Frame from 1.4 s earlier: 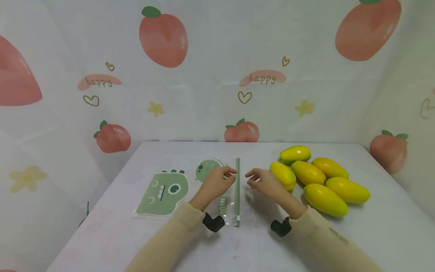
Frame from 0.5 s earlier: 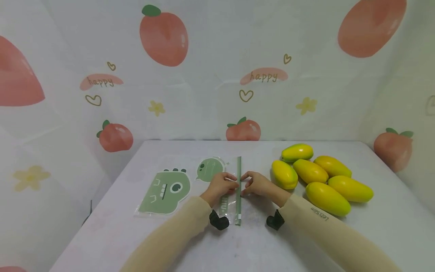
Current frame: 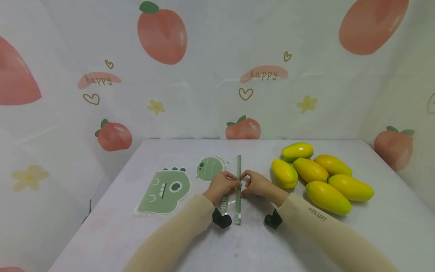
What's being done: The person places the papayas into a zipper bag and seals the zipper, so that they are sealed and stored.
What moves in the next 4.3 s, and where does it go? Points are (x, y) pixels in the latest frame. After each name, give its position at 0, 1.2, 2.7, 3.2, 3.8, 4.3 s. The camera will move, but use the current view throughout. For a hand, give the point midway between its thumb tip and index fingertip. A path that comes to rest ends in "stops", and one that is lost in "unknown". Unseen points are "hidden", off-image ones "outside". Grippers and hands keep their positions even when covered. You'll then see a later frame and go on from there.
clear zipper bag with green dinosaur print: (192, 188) (192, 188) (213, 181) (201, 183) stops
left hand: (237, 184) (233, 180) (216, 169) (226, 167) stops
right hand: (239, 188) (238, 188) (252, 170) (242, 166) (238, 164) (238, 164)

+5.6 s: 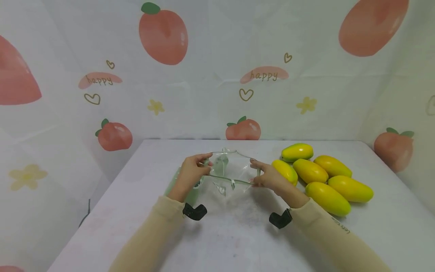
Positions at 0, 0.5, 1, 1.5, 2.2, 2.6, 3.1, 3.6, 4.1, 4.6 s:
clear zipper bag with green dinosaur print: (211, 179) (203, 181) stops
left hand: (210, 162) (221, 166) stops
right hand: (248, 171) (240, 168) (240, 167) (247, 162) (275, 150) (276, 158) (277, 162) (275, 165) (277, 170) (275, 172)

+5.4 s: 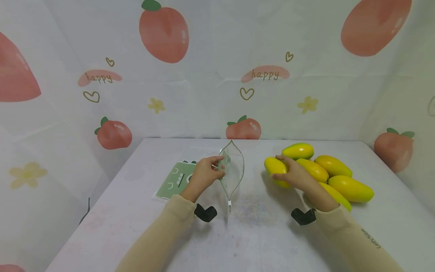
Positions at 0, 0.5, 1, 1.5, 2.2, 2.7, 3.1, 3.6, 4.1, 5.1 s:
yellow-green papaya: (277, 172) (275, 165) (269, 162) (263, 161) (252, 165) (248, 168) (246, 169) (245, 170) (243, 173) (242, 173)
right hand: (273, 166) (269, 159) (264, 156) (258, 156) (246, 164) (244, 168) (241, 169) (243, 169) (241, 168) (239, 167)

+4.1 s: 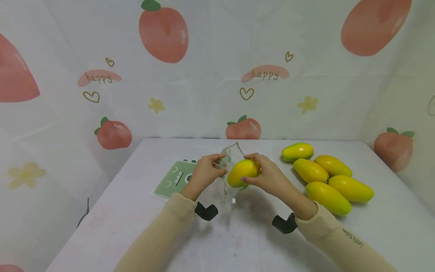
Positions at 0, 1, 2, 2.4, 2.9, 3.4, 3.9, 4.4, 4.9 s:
yellow-green papaya: (243, 173) (242, 173) (237, 177) (235, 174) stops
right hand: (241, 168) (238, 167) (239, 166) (240, 166) (243, 166) (263, 159) (294, 154) (313, 166) (317, 179)

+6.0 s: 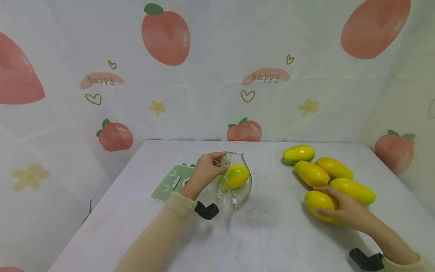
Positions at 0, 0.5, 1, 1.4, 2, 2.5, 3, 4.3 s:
yellow-green papaya: (326, 208) (326, 208) (326, 208) (327, 209) (326, 211) (313, 201) (301, 195) (273, 193)
right hand: (314, 201) (315, 202) (315, 202) (318, 205) (321, 210) (309, 201) (296, 194) (268, 191)

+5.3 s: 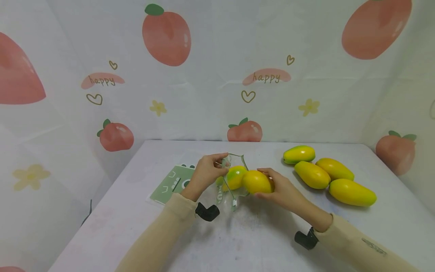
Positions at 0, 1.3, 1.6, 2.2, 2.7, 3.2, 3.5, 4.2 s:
yellow-green papaya: (258, 183) (247, 181) (246, 181) (240, 181) (237, 182) (232, 183) (229, 185) (226, 189)
right hand: (255, 183) (248, 183) (242, 183) (243, 182) (246, 180) (244, 180) (243, 182) (242, 186)

